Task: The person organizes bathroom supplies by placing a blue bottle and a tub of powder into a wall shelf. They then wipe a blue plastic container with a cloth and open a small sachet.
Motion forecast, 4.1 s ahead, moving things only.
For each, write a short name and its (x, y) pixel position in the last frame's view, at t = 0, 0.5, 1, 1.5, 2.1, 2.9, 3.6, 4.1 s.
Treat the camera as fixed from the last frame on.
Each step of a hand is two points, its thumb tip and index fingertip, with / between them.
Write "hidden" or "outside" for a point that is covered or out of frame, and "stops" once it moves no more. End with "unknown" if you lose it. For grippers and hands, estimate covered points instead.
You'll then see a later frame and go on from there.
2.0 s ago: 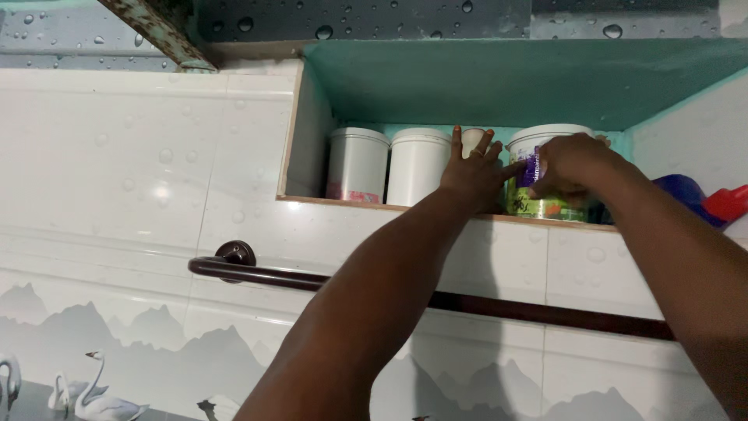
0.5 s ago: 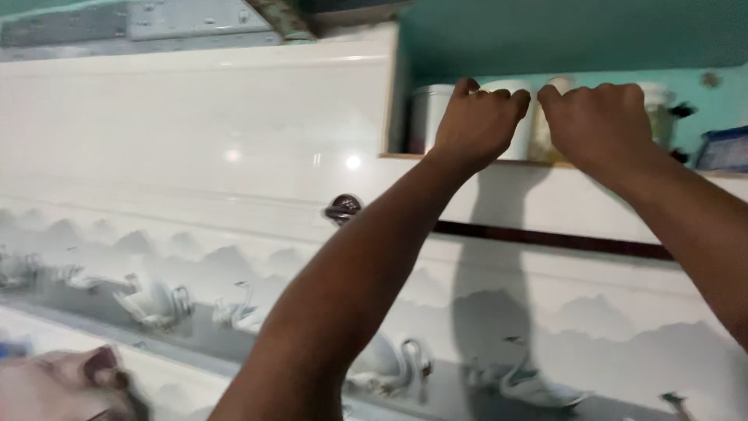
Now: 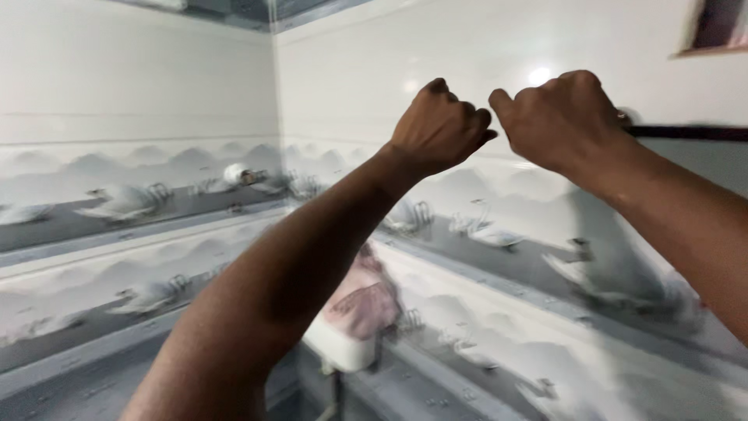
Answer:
left hand: (493, 134)/(461, 133) (179, 271)/(163, 280) outside unknown
right hand: (527, 113)/(522, 111) (253, 260)/(254, 263) outside outside unknown

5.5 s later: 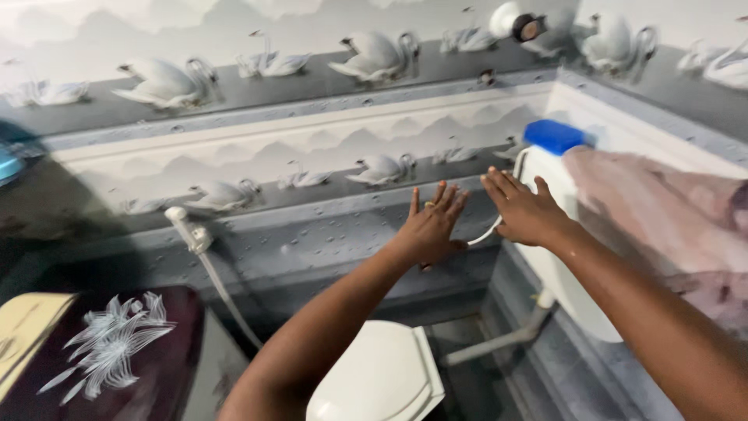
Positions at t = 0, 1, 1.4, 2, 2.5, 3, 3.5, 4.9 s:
blue plastic soap box: (554, 136) (554, 136) (554, 136) (504, 158) (450, 176) (326, 192) (267, 250) (75, 408)
left hand: (465, 249)/(464, 191) (424, 232)/(416, 205) (497, 212)/(483, 173) (511, 184)/(473, 166) (458, 194)/(433, 164) (328, 228)/(270, 186) (107, 346)/(81, 339) (244, 269)/(235, 262)
right hand: (501, 229)/(487, 177) (446, 196)/(438, 173) (520, 173)/(534, 132) (519, 172)/(519, 137) (464, 207)/(450, 160) (346, 217)/(348, 144) (283, 275)/(274, 222) (256, 263)/(251, 244)

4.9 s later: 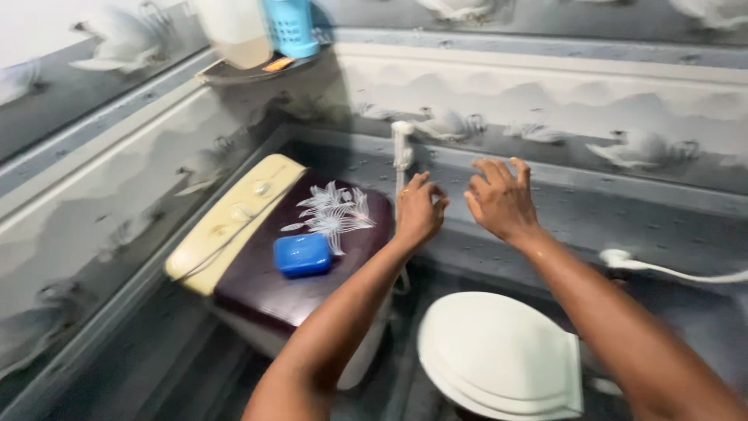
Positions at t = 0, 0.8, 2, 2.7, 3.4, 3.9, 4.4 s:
pink towel: outside outside (616, 246) (299, 217) (302, 225) (306, 221) (293, 223)
left hand: (449, 200)/(443, 191) outside (577, 178)/(582, 175) (315, 271)/(260, 249) (288, 267)/(277, 262) (290, 261)/(269, 248) (282, 266)/(274, 261)
right hand: (467, 198)/(470, 181) outside (574, 207)/(578, 176) (369, 170)/(372, 165) (271, 254)/(272, 233) (264, 237)/(277, 232) (267, 259)/(257, 243)

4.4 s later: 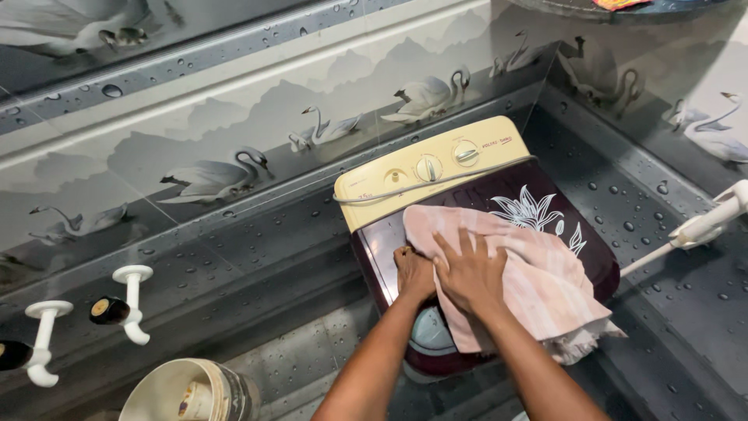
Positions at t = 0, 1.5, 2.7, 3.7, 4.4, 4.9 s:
blue plastic soap box: hidden hidden (459, 247) (481, 248) (487, 243) (490, 255)
pink towel: (514, 281) (527, 280) (557, 304) (537, 324) (527, 325) (521, 339)
left hand: (443, 265)/(438, 250) (449, 267)/(439, 242) (453, 257)/(432, 209) (495, 248)/(471, 191) (503, 242)/(475, 222) (466, 237)/(474, 236)
right hand: (436, 260)/(437, 231) (444, 214)/(457, 218) (580, 272)/(590, 254) (512, 258)/(501, 238) (504, 267)/(518, 220) (524, 274)/(503, 244)

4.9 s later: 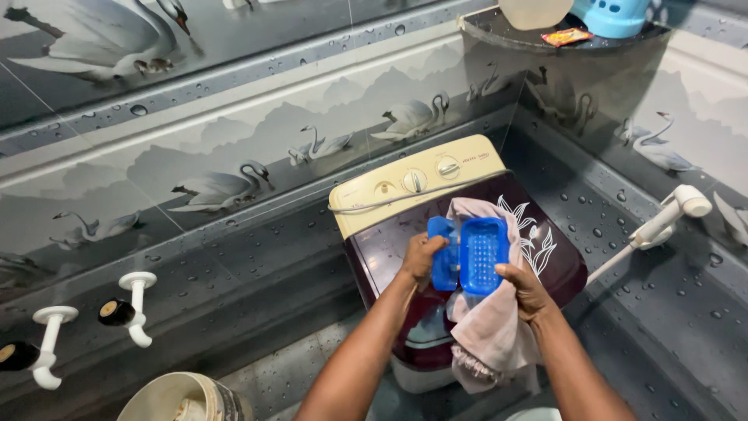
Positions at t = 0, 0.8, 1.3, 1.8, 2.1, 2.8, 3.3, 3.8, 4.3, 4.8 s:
blue plastic soap box: (473, 255) (413, 275) (413, 282) (407, 276) (428, 250) (449, 246) (434, 257) (428, 271) (435, 275) (436, 279)
pink towel: (491, 316) (487, 288) (487, 291) (487, 293) (490, 303) (472, 310) (478, 318) (487, 311) (487, 315) (496, 307)
left hand: (449, 236)/(457, 236) (392, 233)/(419, 232) (389, 241)/(425, 243) (390, 244)/(417, 241) (396, 244)/(411, 233) (403, 235)/(417, 223) (411, 236)/(417, 234) (422, 248)/(421, 243) (423, 242)/(417, 240) (426, 242)/(423, 245)
right hand: (497, 264)/(481, 241) (424, 268)/(438, 238) (421, 281)/(409, 258) (412, 267)/(408, 248) (413, 272)/(423, 269) (415, 272)/(418, 247) (446, 298)/(435, 280) (442, 270)/(451, 255) (440, 278)/(437, 268) (445, 282)/(439, 261)

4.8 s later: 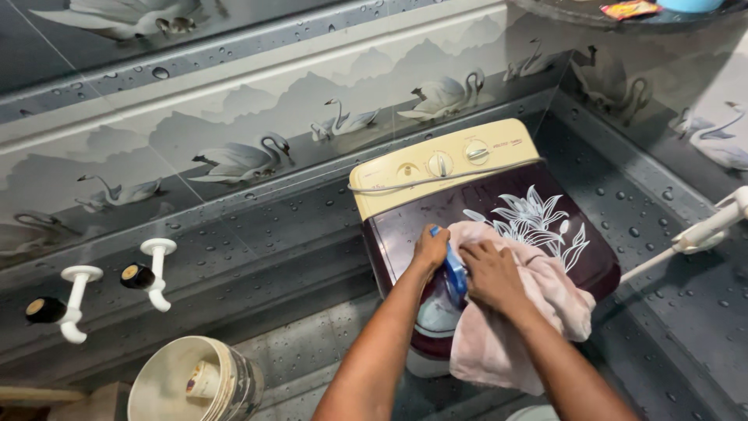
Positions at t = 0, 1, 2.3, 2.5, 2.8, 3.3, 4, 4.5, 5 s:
blue plastic soap box: (455, 270) (469, 259) (472, 254) (473, 254) (471, 252) (480, 239) (461, 233) (467, 236) (471, 242)
pink towel: (520, 304) (513, 324) (526, 309) (525, 315) (517, 314) (512, 323) (513, 312) (513, 318) (510, 326)
left hand: (447, 232)/(443, 234) (461, 219)/(449, 228) (471, 253)/(459, 236) (463, 252)/(459, 234) (459, 260)/(455, 235) (461, 250)/(457, 227) (454, 244)/(446, 252) (447, 245)/(436, 250) (470, 235)/(476, 236)
right hand: (466, 275)/(460, 253) (472, 301)/(471, 274) (490, 263)/(500, 232) (493, 244)/(494, 227) (493, 241)/(513, 242) (471, 280)/(486, 277) (461, 262)/(484, 242) (463, 290)/(466, 270) (493, 265)/(500, 263)

